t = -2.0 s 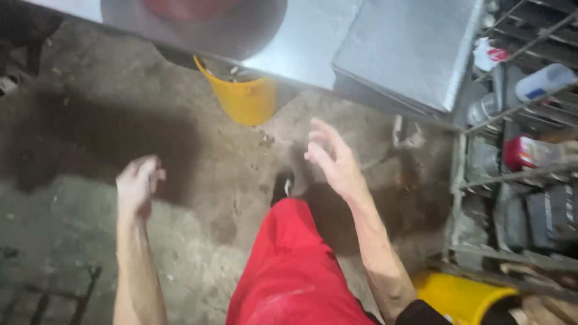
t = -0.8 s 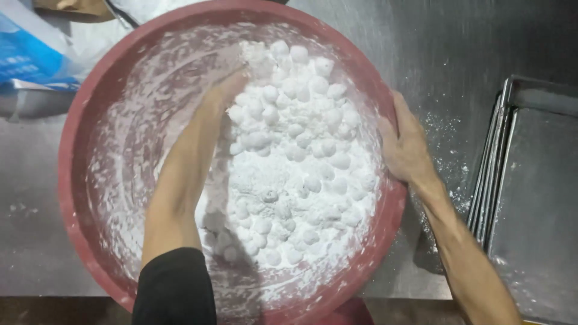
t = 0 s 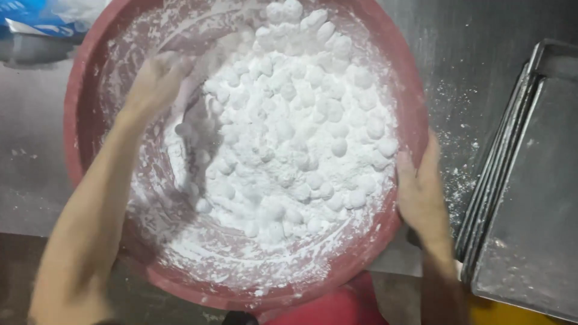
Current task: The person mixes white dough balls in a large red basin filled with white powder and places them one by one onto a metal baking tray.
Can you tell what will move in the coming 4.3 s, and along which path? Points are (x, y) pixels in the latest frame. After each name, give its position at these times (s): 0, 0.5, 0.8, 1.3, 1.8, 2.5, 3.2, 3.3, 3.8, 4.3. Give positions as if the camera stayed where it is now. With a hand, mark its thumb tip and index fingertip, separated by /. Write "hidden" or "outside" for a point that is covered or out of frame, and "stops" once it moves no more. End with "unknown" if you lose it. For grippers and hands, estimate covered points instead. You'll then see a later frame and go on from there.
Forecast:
large red basin: (246, 140) (233, 135) (238, 136) (267, 148) (268, 162) (267, 137) (269, 134) (274, 126) (281, 132) (272, 129)
left hand: (189, 63)/(197, 71) (319, 66)/(322, 78) (322, 150)/(320, 126) (214, 80)/(202, 87) (345, 142)/(346, 132) (193, 64)/(201, 62) (323, 166)/(334, 155) (324, 197)/(325, 164) (317, 92)/(316, 103) (308, 218)/(325, 197)
right hand: (404, 154)/(425, 127) (407, 99)/(419, 74) (383, 58)/(408, 37) (417, 183)/(426, 158) (425, 120)/(432, 109) (418, 142)/(431, 108) (425, 96)/(438, 74) (428, 97)/(439, 74) (435, 159)/(450, 137) (422, 82)/(435, 70)

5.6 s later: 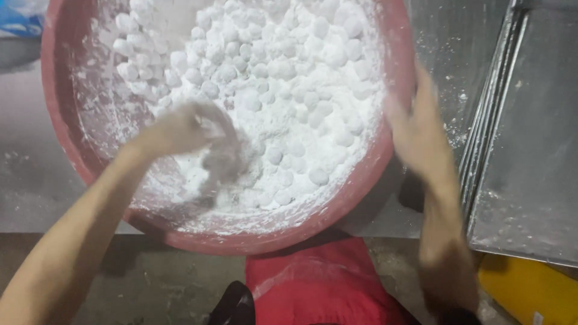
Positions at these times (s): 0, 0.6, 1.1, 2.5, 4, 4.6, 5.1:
large red basin: (228, 81) (225, 102) (242, 85) (256, 111) (238, 107) (197, 114) (232, 92)
left hand: (227, 138)/(226, 134) (324, 120)/(328, 119) (207, 120)/(209, 121) (252, 15)/(230, 0) outside/(244, 16) (309, 108)/(297, 104) (257, 10)/(257, 15)
right hand: (389, 102)/(412, 67) (397, 74)/(410, 44) (400, 53)/(406, 31) (399, 89)/(413, 62) (394, 69)/(409, 37) (350, 14)/outside (397, 114)/(417, 89)

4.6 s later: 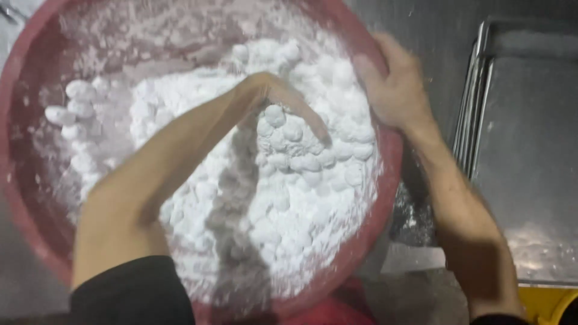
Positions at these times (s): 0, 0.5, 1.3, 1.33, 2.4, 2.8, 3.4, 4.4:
large red basin: (201, 144) (239, 122) (239, 108) (239, 103) (246, 105) (238, 116) (248, 113) (274, 121)
left hand: (315, 141)/(302, 134) (265, 39)/(264, 43) (226, 185)/(250, 153) (221, 142)/(237, 122) (251, 54)/(250, 54) (334, 116)/(323, 107) (229, 139)/(227, 124) (253, 200)/(266, 181)
right hand: (363, 56)/(369, 33) (405, 154)/(424, 130) (398, 87)/(413, 55) (402, 93)/(415, 63) (415, 160)/(429, 135) (422, 102)/(427, 88) (431, 114)/(435, 94) (429, 75)/(440, 50)

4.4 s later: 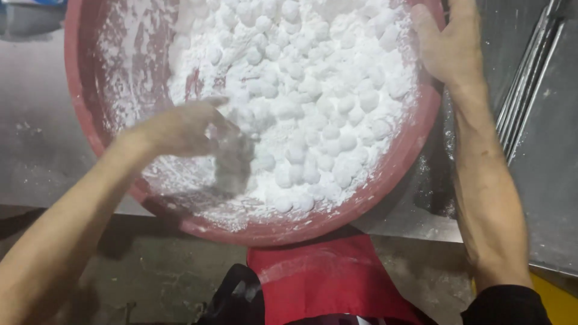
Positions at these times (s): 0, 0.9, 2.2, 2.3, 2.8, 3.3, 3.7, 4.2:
large red basin: (255, 72) (246, 81) stops
left hand: (235, 153)/(250, 137) (193, 90)/(195, 74) (211, 145)/(215, 139) (210, 146)/(206, 138) (184, 74)/(193, 63) (206, 25)/(204, 21) (208, 33)/(197, 10) (224, 91)/(215, 77)
right hand: (418, 13)/outside (342, 102)/(342, 81) (226, 143)/(222, 131) (222, 144)/(215, 132) (247, 96)/(240, 90) (253, 38)/(245, 16) (258, 35)/(253, 22) (383, 89)/(394, 66)

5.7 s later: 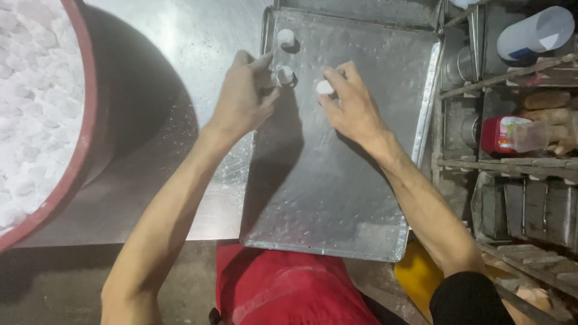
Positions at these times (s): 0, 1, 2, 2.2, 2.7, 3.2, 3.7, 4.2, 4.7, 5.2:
white dough ball: (324, 88) (268, 105) (242, 94) (242, 94) (242, 94) (271, 92) (298, 110) stops
white dough ball: hidden (260, 131) (241, 127) (241, 127) (255, 123) (274, 142) stops
white dough ball: hidden hidden (237, 164) (240, 162) (254, 163) (264, 177) stops
left hand: (275, 88)/(270, 57) (266, 141)/(263, 115) (240, 219)/(244, 187) (239, 218)/(241, 185) (256, 186)/(258, 156) (234, 172)/(225, 149) (1, 167)/outside (30, 98)/(34, 89) (29, 91)/(17, 70) outside
right hand: (320, 96)/(321, 71) (273, 110)/(273, 91) (248, 176)/(231, 146) (251, 171)/(238, 148) (259, 135)/(251, 111) (270, 102)/(270, 83) (277, 95)/(274, 75) (85, 89)/(63, 65) (12, 56)/outside outside

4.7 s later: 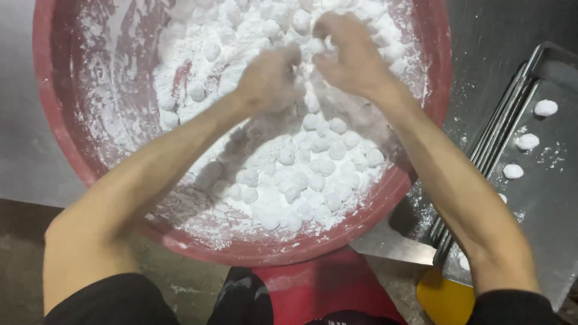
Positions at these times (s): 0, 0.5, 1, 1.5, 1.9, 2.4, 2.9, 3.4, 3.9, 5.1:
white dough ball: hidden hidden hidden hidden hidden hidden hidden (379, 114) (472, 162) (559, 238)
white dough ball: hidden hidden hidden hidden hidden hidden hidden outside hidden (522, 215)
white dough ball: hidden hidden hidden hidden hidden hidden hidden (404, 117) (495, 172) outside
left hand: (297, 82)/(294, 61) (233, 22)/(236, 22) (259, 44)/(263, 15) (243, 17)/outside (209, 0)/outside (187, 51)/(200, 45) outside outside (342, 106)/(318, 92) (511, 224)/(526, 202)
right hand: (321, 55)/(322, 36) (389, 58)/(364, 39) (319, 104)/(310, 101) (361, 73)/(356, 64) (316, 65)/(312, 60) (276, 92)/(285, 86) (308, 111)/(318, 97) (388, 122)/(384, 113) (492, 174)/(475, 161) (555, 251)/(572, 231)

